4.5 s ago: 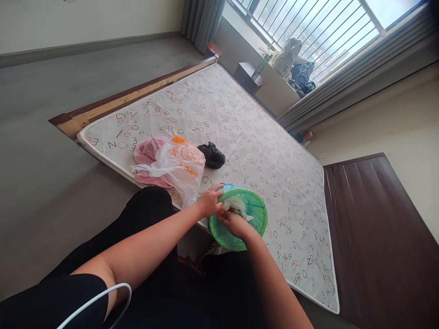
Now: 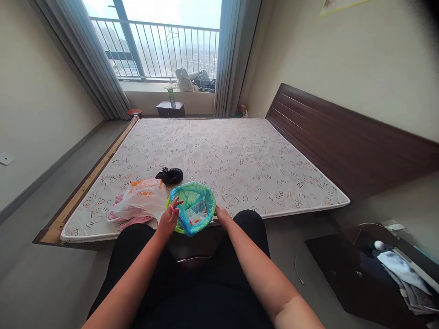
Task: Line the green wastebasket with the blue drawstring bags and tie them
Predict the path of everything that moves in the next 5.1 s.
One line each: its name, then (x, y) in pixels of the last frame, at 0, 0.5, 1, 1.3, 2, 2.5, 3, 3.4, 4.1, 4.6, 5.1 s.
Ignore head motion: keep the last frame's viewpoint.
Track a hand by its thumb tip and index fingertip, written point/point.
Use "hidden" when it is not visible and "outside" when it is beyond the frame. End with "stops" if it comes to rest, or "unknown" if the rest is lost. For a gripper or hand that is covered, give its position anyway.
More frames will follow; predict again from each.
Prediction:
green mesh wastebasket: (191, 209) (184, 216) (190, 215) (193, 214) (197, 219) (199, 208) stops
blue drawstring bag: (193, 208) (186, 215) (193, 214) (196, 212) (203, 216) (203, 216) (196, 206) (198, 208) (193, 209) (206, 213) (195, 206)
left hand: (178, 208)/(179, 198) (175, 214)/(171, 203) (171, 215)/(164, 203) (174, 215)/(168, 203) (184, 224)/(185, 208) (183, 228)/(182, 208) (158, 207)/(151, 199) (156, 198)/(153, 188) (217, 212)/(208, 189) (198, 201)/(203, 197) (154, 187)/(163, 191)
right hand: (211, 205)/(208, 207) (206, 209)/(207, 209) (214, 202)/(218, 204) (219, 199)/(224, 198) (223, 202)/(222, 200) (191, 222)/(189, 222) (222, 191)/(224, 189) (230, 192)/(233, 188) (214, 201)/(208, 197) (231, 187)/(230, 183) (254, 182)/(258, 180)

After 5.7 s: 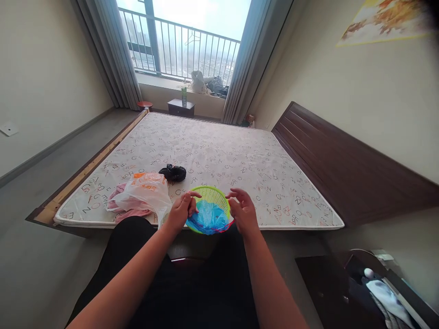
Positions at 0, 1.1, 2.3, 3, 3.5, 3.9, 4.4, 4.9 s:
blue drawstring bag: (208, 217) (207, 217) (200, 217) (210, 222) (204, 222) (200, 227) (207, 219) (208, 221)
left hand: (190, 192)/(200, 198) (212, 215)/(207, 221) (223, 237)/(225, 238) (205, 204)/(210, 207) (203, 204)/(206, 206) (211, 213)/(211, 218) (205, 207)/(210, 208) (212, 213)/(217, 215)
right hand: (230, 200)/(231, 190) (228, 198)/(226, 199) (215, 204)/(215, 206) (228, 204)/(228, 206) (207, 226)/(207, 228) (209, 214)/(207, 207) (213, 207)/(210, 204) (212, 205)/(208, 203)

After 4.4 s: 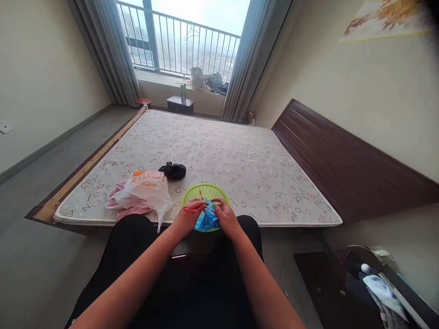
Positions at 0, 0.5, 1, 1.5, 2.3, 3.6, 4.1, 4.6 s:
blue drawstring bag: (207, 217) (208, 219) (207, 212) (203, 214) (198, 150) (185, 181) stops
left hand: (205, 204)/(210, 205) (212, 210)/(217, 212) (195, 201)/(199, 206) (187, 205)/(192, 199) (188, 207)/(187, 200) unknown
right hand: (213, 204)/(210, 202) (212, 202)/(208, 201) (243, 195)/(242, 195) (203, 220)/(204, 222) (193, 125)/(193, 124) (242, 228)/(244, 223) (242, 227)/(240, 223) (243, 225)/(239, 220)

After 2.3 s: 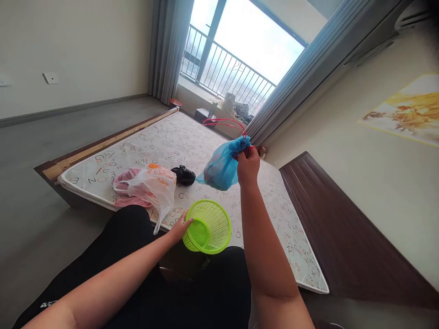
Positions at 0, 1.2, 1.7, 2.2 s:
blue drawstring bag: (222, 167) (195, 189) stops
right hand: (239, 150)/(238, 148) (239, 261)/(240, 255) (240, 260)/(237, 254) (242, 258)/(238, 251)

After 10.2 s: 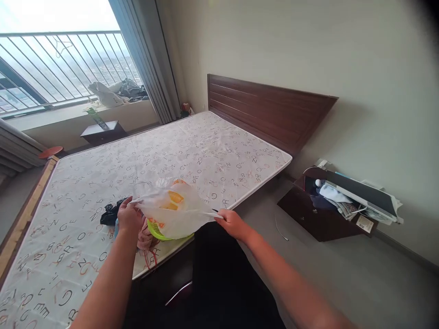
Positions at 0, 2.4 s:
white plastic bag with orange print: (174, 207) (158, 221)
left hand: (140, 202)/(135, 198) (120, 238)/(119, 242)
right hand: (214, 216)/(218, 225) (200, 238)/(190, 226)

